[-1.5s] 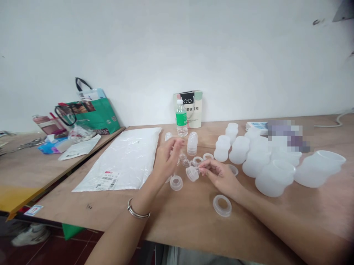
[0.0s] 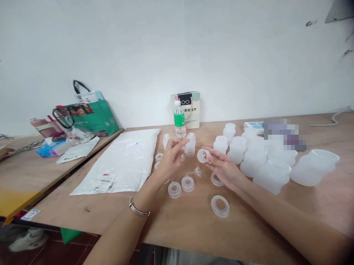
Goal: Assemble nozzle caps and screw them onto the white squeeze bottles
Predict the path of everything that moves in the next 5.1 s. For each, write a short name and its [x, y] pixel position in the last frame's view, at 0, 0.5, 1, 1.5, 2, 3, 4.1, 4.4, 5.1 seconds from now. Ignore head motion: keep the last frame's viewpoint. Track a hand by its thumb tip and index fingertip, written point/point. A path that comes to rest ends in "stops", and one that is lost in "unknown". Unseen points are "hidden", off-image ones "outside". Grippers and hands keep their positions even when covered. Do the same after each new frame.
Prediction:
translucent cap ring: [203, 155] [198, 160] [199, 158] [200, 161] [200, 160] [196, 157] [201, 193] stops
translucent cap ring: [216, 179] [216, 179] [216, 179] [216, 179] [216, 179] [216, 179] [217, 178] [208, 160] [203, 161]
clear nozzle tip: [183, 144] [191, 156] [197, 158] [200, 161] [200, 160] [198, 156] [200, 190] stops
left hand: [183, 150]/[190, 140] [198, 158]/[196, 155] [203, 171]/[202, 160] [204, 171]/[203, 157] [204, 169]/[196, 155] [200, 168]/[193, 147] [173, 156]/[174, 153] [177, 156]/[176, 150] [181, 164]/[183, 161]
right hand: [207, 155]/[203, 148] [204, 159]/[200, 159] [206, 157]/[203, 158] [202, 163]/[202, 161] [203, 163]/[206, 165] [205, 159]/[205, 160] [217, 182]/[209, 177] [206, 164]/[206, 161] [201, 161]/[201, 157]

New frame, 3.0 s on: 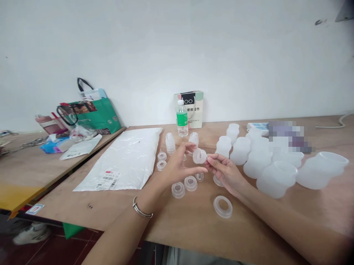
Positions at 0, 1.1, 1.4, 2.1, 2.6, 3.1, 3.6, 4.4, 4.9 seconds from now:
translucent cap ring: [199, 156] [203, 192] stops
translucent cap ring: [218, 180] [220, 178] [211, 160] [206, 161] [206, 157] [195, 163] [194, 164] [197, 162] [198, 165]
clear nozzle tip: [201, 156] [203, 190] stops
clear nozzle tip: hidden [177, 155] [180, 154] [182, 159] [188, 156] [190, 162] [194, 164] [196, 162] [198, 164]
left hand: [204, 167]/[197, 146] [175, 155]/[177, 152] [180, 155]/[179, 149] [184, 163]/[185, 160] [192, 160]/[193, 155] [201, 172]/[192, 163] [206, 171]/[195, 156] [206, 170]/[199, 158] [205, 172]/[200, 160]
right hand: [209, 158]/[208, 159] [220, 182]/[212, 177] [209, 164]/[209, 161] [204, 160]/[204, 157] [211, 154]/[207, 152] [202, 158]/[197, 156] [201, 162]/[197, 161] [201, 165]/[200, 162] [200, 163]/[201, 164]

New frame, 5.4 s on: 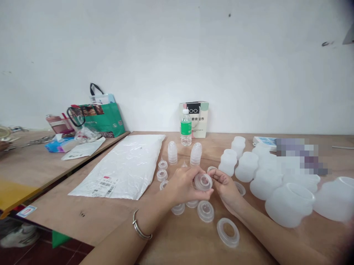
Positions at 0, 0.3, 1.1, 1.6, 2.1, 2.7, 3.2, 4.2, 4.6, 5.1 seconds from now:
translucent cap ring: [240, 189] [240, 189] [240, 189] [240, 189] [240, 189] [240, 189] [227, 184] [212, 171] [210, 174] [205, 174]
clear nozzle tip: hidden hidden [184, 177] [184, 177] [185, 178] [184, 179] [188, 166] [196, 163] [205, 170] [204, 173]
left hand: [210, 191]/[206, 177] [206, 185]/[203, 171] [181, 163]/[186, 162] [186, 181]/[190, 177] [182, 178]/[187, 177] [185, 180]/[187, 179] [188, 170]/[195, 163] [198, 169]/[198, 162] [202, 180]/[205, 178] [207, 188]/[206, 177]
right hand: [205, 177]/[207, 179] [206, 175]/[207, 177] [209, 173]/[205, 174] [206, 178]/[204, 166] [201, 191]/[199, 190] [212, 183]/[203, 179] [231, 190]/[226, 181] [214, 171]/[212, 169] [213, 170]/[204, 169] [211, 172]/[198, 174]

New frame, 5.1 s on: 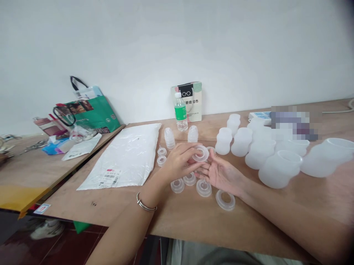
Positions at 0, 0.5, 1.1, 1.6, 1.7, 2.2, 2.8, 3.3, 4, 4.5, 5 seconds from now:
translucent cap ring: [200, 153] [200, 156] [201, 153] [202, 155] [206, 148] [220, 174] [217, 176] stops
translucent cap ring: [211, 150] [211, 150] [211, 150] [211, 150] [211, 150] [211, 150] [211, 154] [211, 144] [200, 157] [204, 160] [205, 166]
clear nozzle tip: [199, 153] [200, 156] [202, 153] [204, 153] [209, 148] [220, 172] stops
clear nozzle tip: [183, 150] [183, 150] [183, 150] [183, 150] [183, 150] [183, 150] [184, 152] [189, 144] [198, 155] [204, 159] [205, 165]
left hand: [204, 166]/[202, 156] [207, 167]/[204, 144] [207, 161]/[206, 146] [210, 166]/[208, 146] [205, 160]/[200, 137] [181, 149]/[187, 145] [185, 158]/[187, 154] [191, 146]/[194, 140] [200, 156]/[197, 154] [214, 174]/[212, 150] [215, 177]/[211, 158]
right hand: [206, 151]/[194, 154] [207, 155]/[207, 156] [208, 156]/[209, 156] [210, 151]/[211, 155] [216, 145]/[217, 150] [223, 170]/[225, 170] [211, 159]/[209, 164] [217, 143]/[213, 136] [209, 155]/[202, 148] [209, 156]/[210, 149] [208, 162]/[218, 155]

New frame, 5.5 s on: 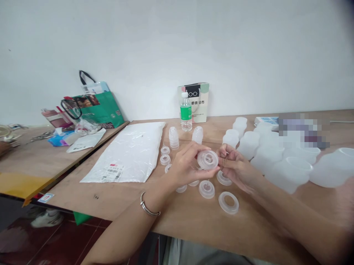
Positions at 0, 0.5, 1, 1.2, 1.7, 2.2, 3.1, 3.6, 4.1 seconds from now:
translucent cap ring: [207, 159] [209, 150] [227, 164] stops
translucent cap ring: [228, 202] [228, 202] [228, 202] [228, 202] [228, 202] [228, 202] [208, 155] [208, 153] [210, 157]
clear nozzle tip: [209, 158] [212, 150] [227, 161] stops
clear nozzle tip: [203, 172] [203, 172] [203, 172] [202, 171] [188, 143] [187, 141] [204, 155] [208, 153] [210, 157]
left hand: [218, 169]/[212, 153] [212, 165]/[208, 140] [205, 174]/[201, 173] [202, 170]/[200, 171] [187, 143]/[192, 138] [192, 143]/[193, 136] [209, 163]/[212, 149] [212, 163]/[213, 146] [217, 169]/[217, 147]
right hand: [216, 158]/[227, 156] [225, 147]/[233, 149] [227, 157]/[228, 158] [228, 160]/[228, 161] [222, 149]/[226, 154] [237, 216]/[224, 198] [215, 153]/[210, 152] [216, 153]/[212, 152] [213, 162]/[209, 156]

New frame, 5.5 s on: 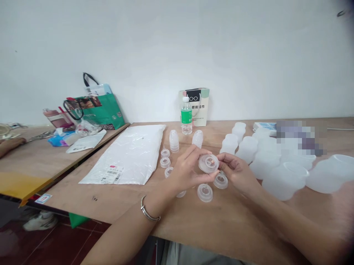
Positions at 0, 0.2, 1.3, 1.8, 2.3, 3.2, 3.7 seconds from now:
translucent cap ring: [209, 163] [206, 162] [194, 149] [196, 148] [200, 148] [200, 150] [204, 145]
clear nozzle tip: [210, 162] [208, 161] [193, 147] [195, 145] [194, 147] [194, 149] [198, 144]
white squeeze bottle: [228, 145] [228, 145] [226, 148] [216, 154] [216, 156] [219, 157] [222, 155]
left hand: [216, 170]/[212, 156] [214, 171]/[211, 155] [197, 155]/[197, 145] [200, 152]/[195, 145] [201, 152]/[198, 144] [203, 161]/[203, 137] [200, 150]/[195, 136]
right hand: [213, 162]/[213, 165] [215, 159]/[214, 162] [224, 148]/[221, 148] [212, 158]/[217, 140] [213, 162]/[210, 147] [215, 165]/[213, 147] [217, 163]/[218, 143]

